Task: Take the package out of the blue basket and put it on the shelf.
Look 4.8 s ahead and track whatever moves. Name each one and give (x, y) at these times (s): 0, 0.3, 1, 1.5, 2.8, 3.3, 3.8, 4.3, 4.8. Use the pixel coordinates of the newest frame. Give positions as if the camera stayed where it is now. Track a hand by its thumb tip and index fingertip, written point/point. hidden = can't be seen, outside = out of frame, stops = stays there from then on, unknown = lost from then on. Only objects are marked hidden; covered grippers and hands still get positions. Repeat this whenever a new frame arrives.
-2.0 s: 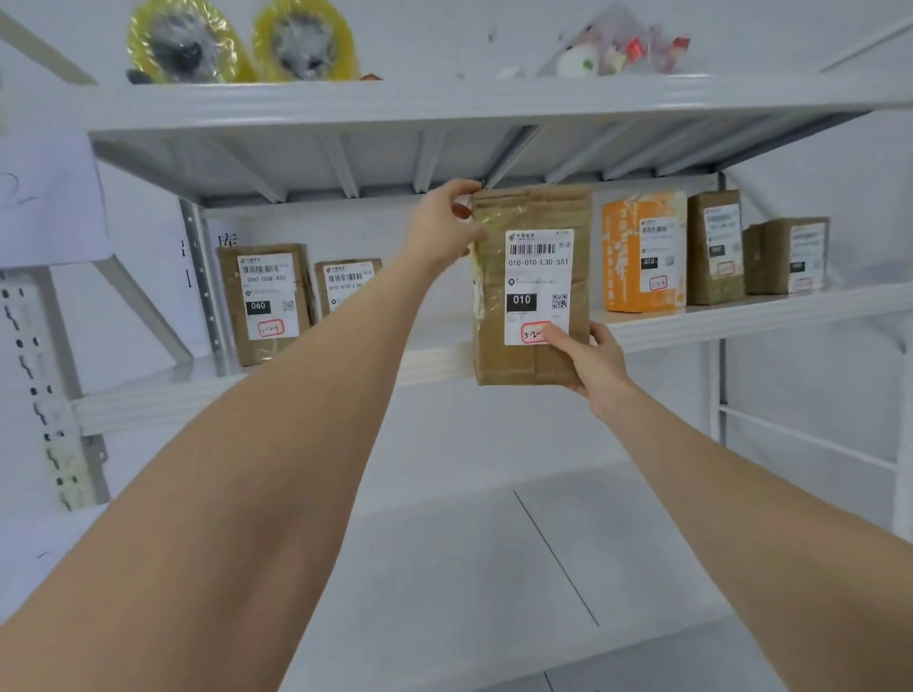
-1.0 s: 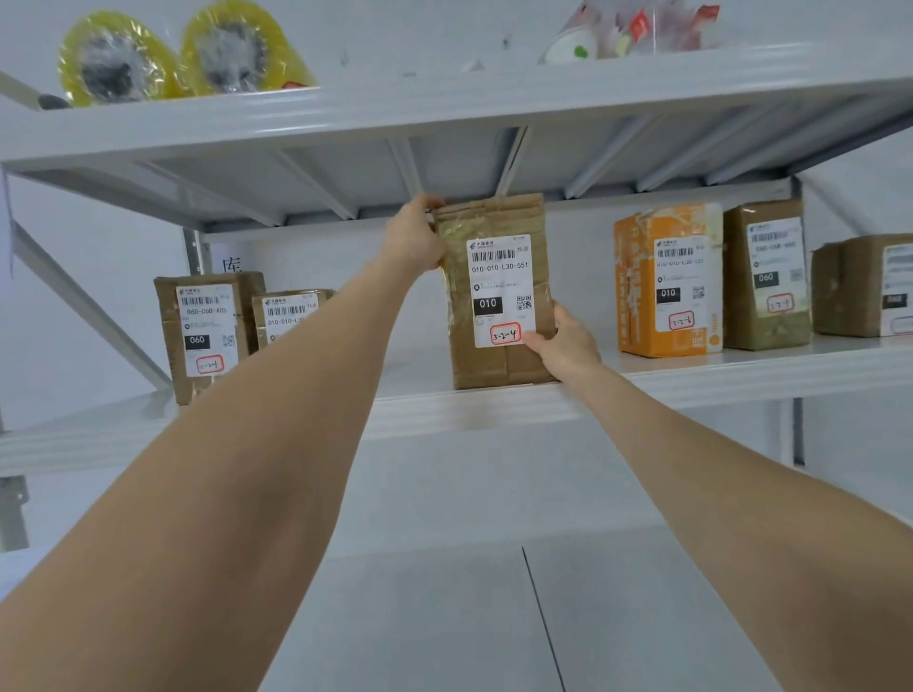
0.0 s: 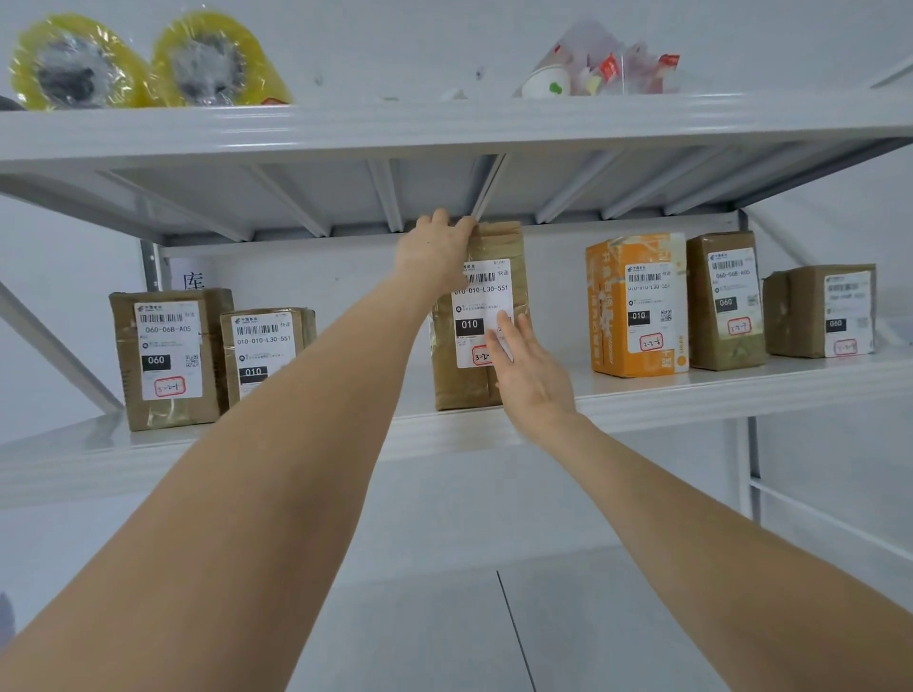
tall brown taped parcel with 010 label: (481, 317) (479, 318) (475, 319) (475, 319) (458, 320) stops
left hand: (462, 279)/(468, 219) (458, 281)/(467, 221) (455, 283)/(465, 232) (452, 278)/(460, 226) outside outside outside outside outside
right hand: (510, 372)/(491, 317) (509, 370)/(489, 318) (497, 355)/(486, 321) (503, 369)/(481, 332) outside outside outside outside outside

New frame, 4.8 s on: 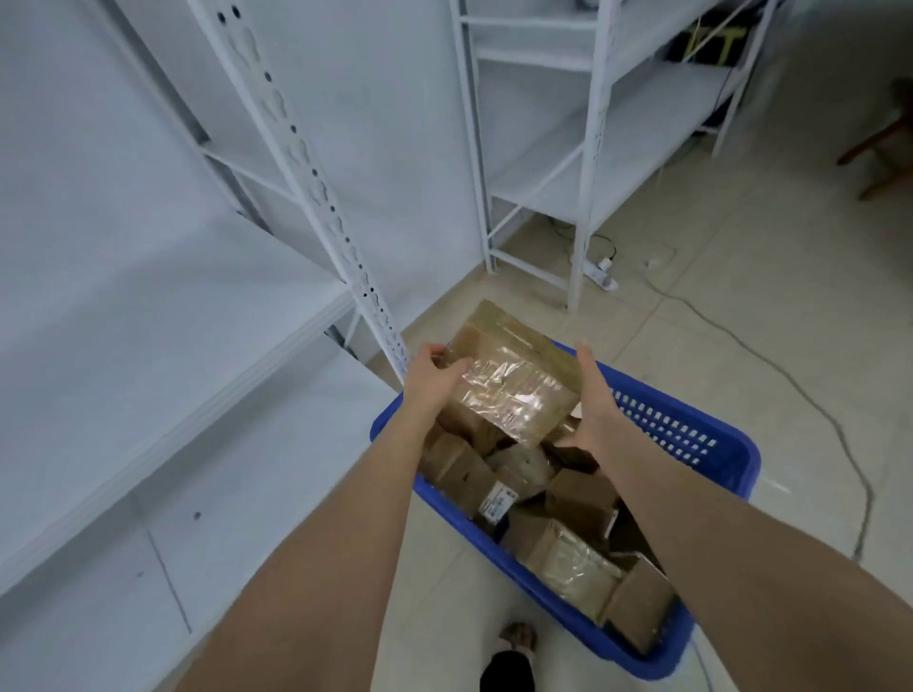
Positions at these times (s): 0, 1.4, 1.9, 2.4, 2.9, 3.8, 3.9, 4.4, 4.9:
flat brown box with 010 label: (511, 374) outside outside outside outside hidden hidden outside outside
left hand: (471, 358)/(449, 350) outside outside outside outside unknown
right hand: (570, 340)/(562, 378) outside outside outside outside unknown

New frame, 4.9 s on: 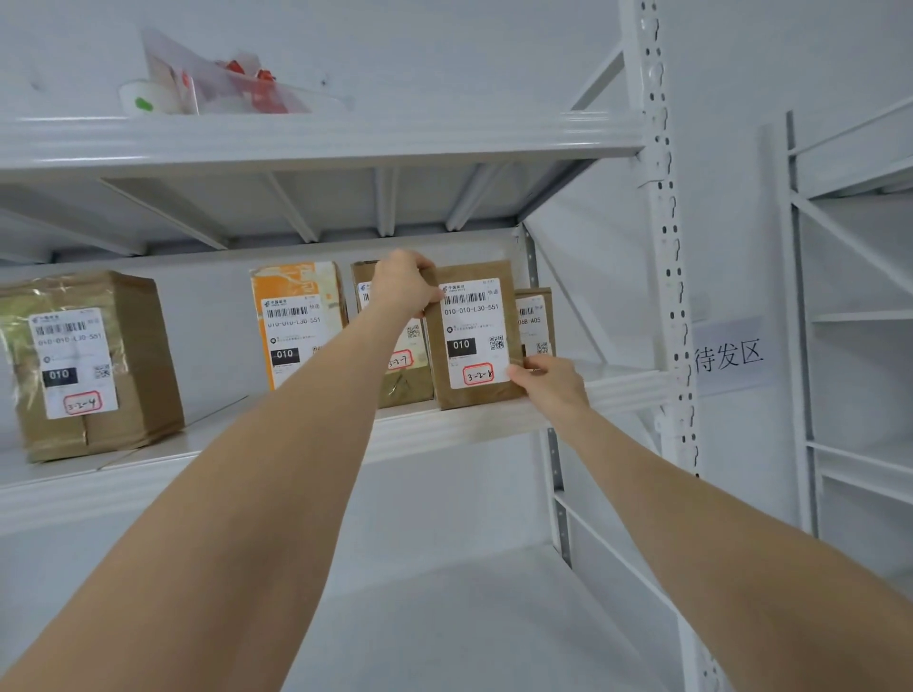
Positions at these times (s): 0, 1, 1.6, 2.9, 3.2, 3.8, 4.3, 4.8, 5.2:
left hand: (438, 292)/(430, 265) (448, 296)/(437, 264) (436, 301)/(436, 252) (436, 294)/(447, 273) (435, 294)/(447, 272) (460, 318)/(470, 282) (652, 573)/(658, 532) outside outside
right hand: (510, 366)/(510, 369) (521, 359)/(524, 365) (498, 371)/(509, 320) (479, 379)/(479, 356) (475, 378)/(477, 360) (502, 391)/(507, 361) (686, 611)/(683, 571) outside outside

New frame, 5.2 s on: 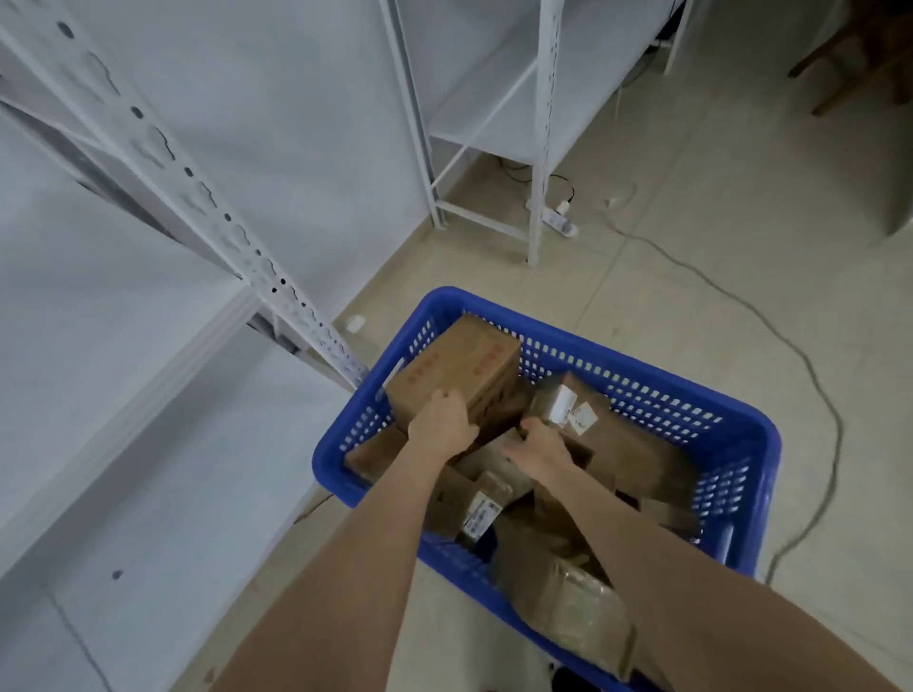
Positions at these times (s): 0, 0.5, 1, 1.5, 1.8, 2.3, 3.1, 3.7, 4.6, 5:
cardboard box with red print: (454, 374) (461, 375) (464, 319) (304, 213) (8, 317) (22, 462) (216, 545) (338, 677) outside outside
left hand: (474, 422)/(456, 399) (436, 389)/(413, 380) (418, 350)/(407, 330) (233, 338)/(196, 216) outside outside outside outside/(129, 646) outside unknown
right hand: (498, 439)/(522, 422) (446, 406)/(470, 410) (454, 349)/(489, 367) (314, 295)/(414, 291) (235, 335)/(254, 336) (191, 577)/(254, 440) (466, 412)/(371, 459) (583, 464)/(434, 519) outside outside

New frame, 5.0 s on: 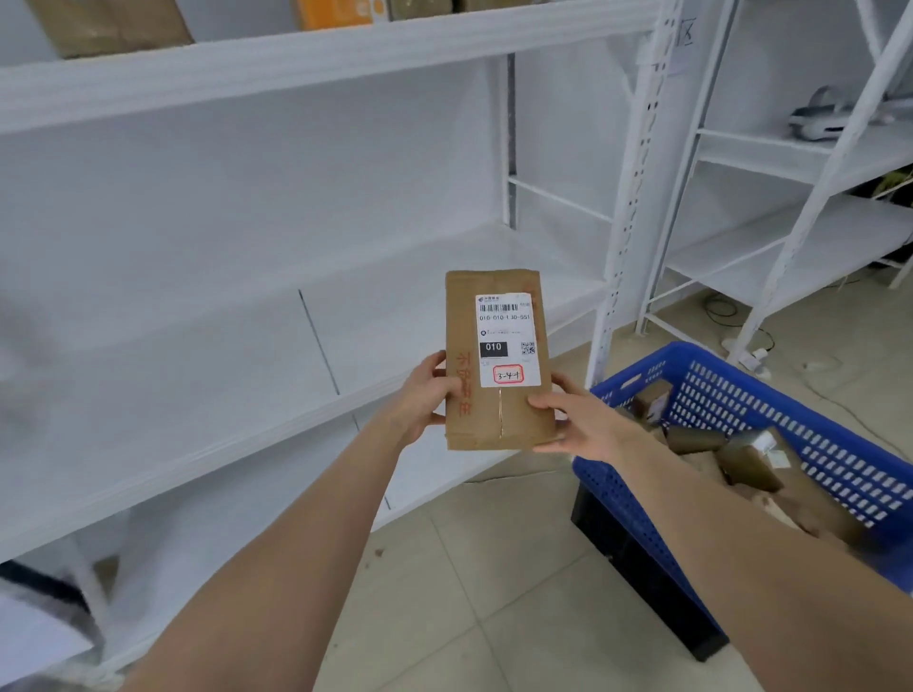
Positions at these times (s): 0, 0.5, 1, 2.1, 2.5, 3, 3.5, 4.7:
cardboard box with red print: (498, 360) (377, 400) (312, 453) (241, 526) (239, 513) (252, 512) (244, 519) (239, 497)
left hand: (457, 398)/(458, 357) (318, 438)/(311, 418) (223, 465)/(218, 474) (118, 548)/(159, 556) (144, 553)/(169, 549) (147, 562)/(158, 557) (164, 562)/(166, 528) (170, 538)/(174, 499)
right hand: (525, 406)/(530, 375) (392, 466)/(396, 424) (321, 509)/(320, 471) (222, 570)/(227, 559) (231, 560)/(235, 551) (226, 567)/(255, 525) (215, 539)/(199, 520) (235, 517)/(223, 485)

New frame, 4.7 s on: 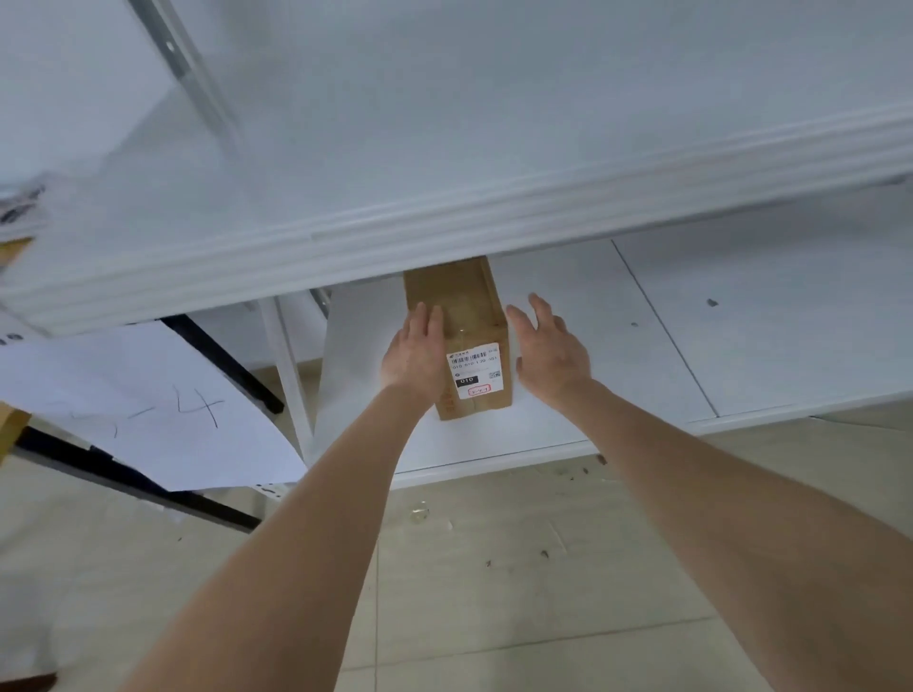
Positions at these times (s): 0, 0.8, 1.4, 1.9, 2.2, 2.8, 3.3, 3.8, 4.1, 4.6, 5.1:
cardboard box with red print: (459, 337) (434, 354) stops
left hand: (426, 361)/(433, 302) outside unknown
right hand: (524, 357)/(512, 299) outside unknown

